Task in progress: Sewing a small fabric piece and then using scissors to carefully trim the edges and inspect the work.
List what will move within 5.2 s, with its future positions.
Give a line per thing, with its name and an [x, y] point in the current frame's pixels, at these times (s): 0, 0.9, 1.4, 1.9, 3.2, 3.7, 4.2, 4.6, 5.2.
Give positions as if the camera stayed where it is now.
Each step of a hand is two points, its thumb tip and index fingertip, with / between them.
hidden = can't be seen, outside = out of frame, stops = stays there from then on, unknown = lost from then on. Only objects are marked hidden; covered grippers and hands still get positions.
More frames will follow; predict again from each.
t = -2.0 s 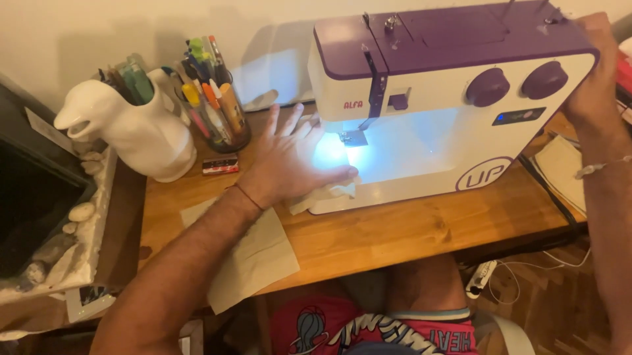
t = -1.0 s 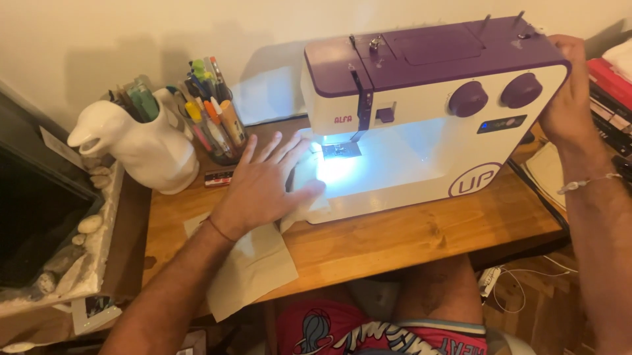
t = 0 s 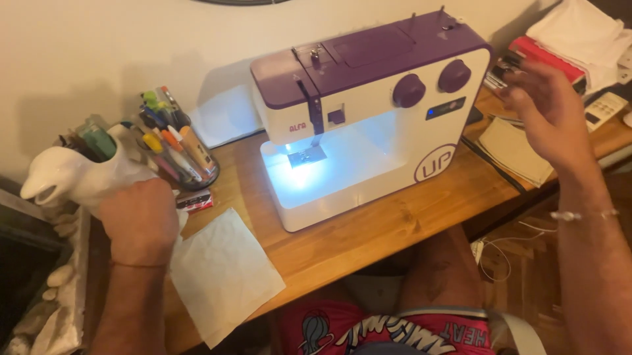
beige stitched fabric piece: [180, 225] hidden hidden [152, 250] [165, 282] [379, 294] [396, 303] [404, 311] [414, 317]
large black-handled scissors: hidden [533, 130] [593, 111] hidden [447, 226] [474, 229] [499, 187] [487, 176] [549, 213]
right hand: [515, 94]/[520, 69] [559, 144]/[559, 130] [520, 154]/[526, 145] unknown

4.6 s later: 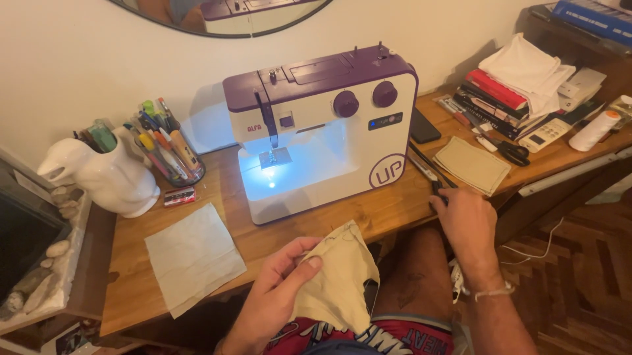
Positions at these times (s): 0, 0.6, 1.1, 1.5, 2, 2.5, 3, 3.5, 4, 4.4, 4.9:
beige stitched fabric piece: [341, 279] [347, 283] [390, 282] [388, 295] [388, 287] [383, 288] [372, 295] [386, 311] [383, 299] [369, 307] [366, 282]
left hand: [317, 258]/[330, 246] [335, 272]/[340, 258] [379, 311]/[371, 311] [394, 338]/[377, 315] [395, 301]/[392, 297] [381, 310]/[376, 315] [313, 317]/[317, 320] [338, 284]/[319, 247] [372, 291]/[369, 288] [365, 285]/[364, 293] [378, 290]/[354, 275]
right hand: [431, 200]/[442, 194] [359, 258]/[356, 254] [396, 263]/[398, 274] [394, 276]/[393, 281] [398, 282]/[406, 273] [401, 271]/[410, 263] [404, 270]/[418, 262] [408, 283]/[397, 276] [386, 280]/[385, 265] [390, 260]/[386, 260] [376, 265]/[375, 262]

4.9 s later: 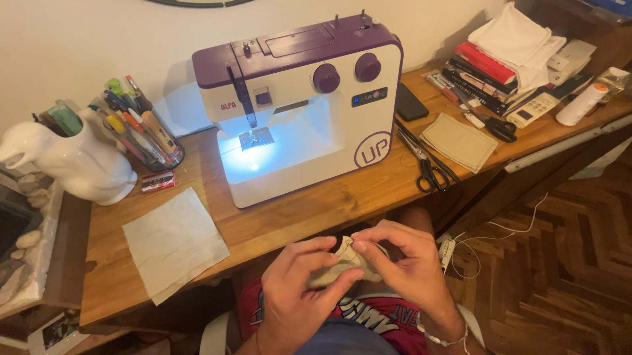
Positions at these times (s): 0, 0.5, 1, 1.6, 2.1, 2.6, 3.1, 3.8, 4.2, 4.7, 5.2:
beige stitched fabric piece: [346, 262] [357, 277] [345, 271] [360, 310] [351, 288] [346, 284] [330, 295] [334, 313] [329, 291] [334, 308] [338, 315]
left hand: [357, 269]/[333, 256] [342, 259]/[332, 260] [336, 271]/[330, 281] [354, 305]/[353, 295] [346, 298]/[344, 302] [341, 300]/[337, 304] [325, 280]/[324, 288] [296, 297]/[295, 310] [315, 273]/[303, 265] [251, 250]/[255, 261] [226, 242]/[223, 240]
right hand: [356, 244]/[354, 242] [360, 257]/[353, 251] [356, 263]/[354, 263] [380, 292]/[367, 295] [373, 287]/[363, 299] [358, 286]/[351, 294] [336, 307]/[340, 275] [329, 262]/[332, 264] [333, 253]/[334, 255] [332, 262]/[334, 265] [335, 267]/[335, 269]

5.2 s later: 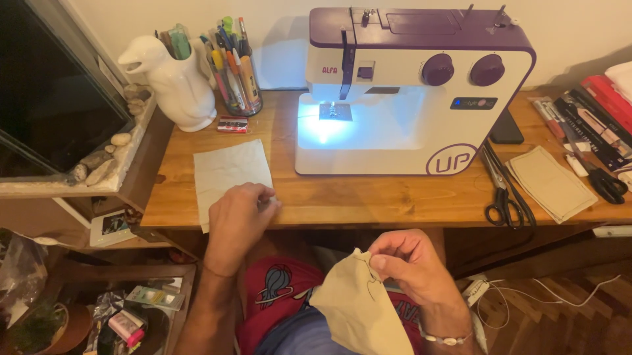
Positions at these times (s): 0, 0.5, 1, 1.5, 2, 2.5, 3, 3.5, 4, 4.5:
beige stitched fabric piece: [359, 306] [363, 300] [335, 269] [336, 278] [334, 279] [326, 275] [337, 275] [338, 278] [338, 278] [335, 283]
left hand: [275, 199]/[272, 196] [356, 263]/[351, 260] [340, 243]/[334, 249] [334, 233]/[333, 243] [333, 233]/[331, 242] [323, 228]/[321, 236] [344, 237]/[340, 244] [343, 238]/[340, 247] [349, 245]/[342, 251] [347, 246]/[342, 252]
right hand: [372, 260]/[370, 262] [368, 258]/[364, 257] [355, 273]/[374, 255] [365, 256]/[373, 257] [365, 253]/[373, 256] [425, 239]/[424, 246] [365, 250]/[371, 237] [369, 251]/[374, 248] [360, 251]/[364, 243] [365, 251]/[368, 250]

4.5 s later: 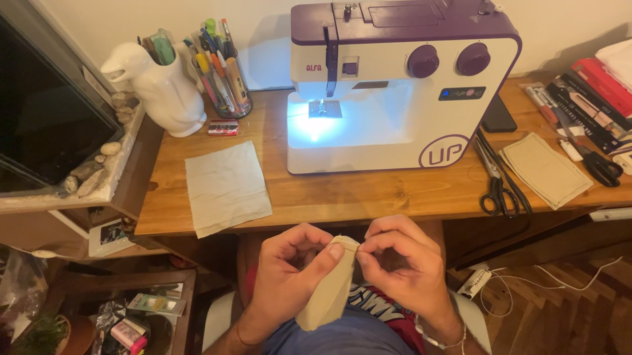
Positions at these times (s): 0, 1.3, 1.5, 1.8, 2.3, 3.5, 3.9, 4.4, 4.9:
beige stitched fabric piece: [331, 285] [328, 280] [328, 283] [337, 285] [335, 273] [331, 275] [361, 263] [373, 297] [363, 309]
left hand: [341, 247]/[336, 253] [334, 247]/[331, 251] [339, 249]/[334, 255] [346, 251]/[341, 260] [342, 245]/[336, 250] [335, 239]/[333, 247] [345, 272]/[335, 261] [347, 276]/[345, 276] [354, 288]/[348, 281]
right hand: [359, 251]/[362, 250] [357, 260]/[368, 250] [355, 255]/[363, 252] [371, 250]/[378, 255] [361, 259]/[371, 243] [354, 249]/[358, 243] [369, 251]/[370, 250] [384, 268]/[379, 253] [376, 264]/[372, 267]

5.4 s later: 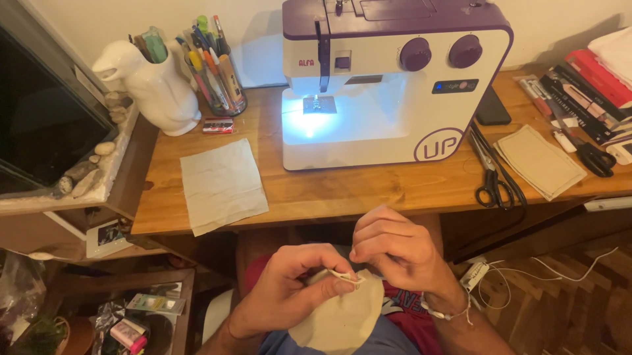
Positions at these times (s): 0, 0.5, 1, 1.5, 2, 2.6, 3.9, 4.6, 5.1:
beige stitched fabric piece: [343, 311] [365, 287] [362, 305] [366, 310] [370, 310] [337, 284] [284, 195] [295, 176] [298, 177]
left hand: [353, 284]/[351, 282] [348, 294]/[355, 292] [352, 299]/[358, 301] [352, 298]/[361, 300] [352, 301]/[358, 303] [345, 264]/[340, 252] [297, 143]/[298, 147] [312, 134]/[299, 131] [311, 151]/[312, 136]
right hand: [361, 247]/[356, 257] [376, 240]/[376, 243] [381, 301]/[378, 294] [375, 305]/[376, 301] [384, 274]/[387, 273] [368, 281]/[369, 249] [309, 188]/[320, 181] [314, 169]/[329, 172] [313, 170]/[325, 170]

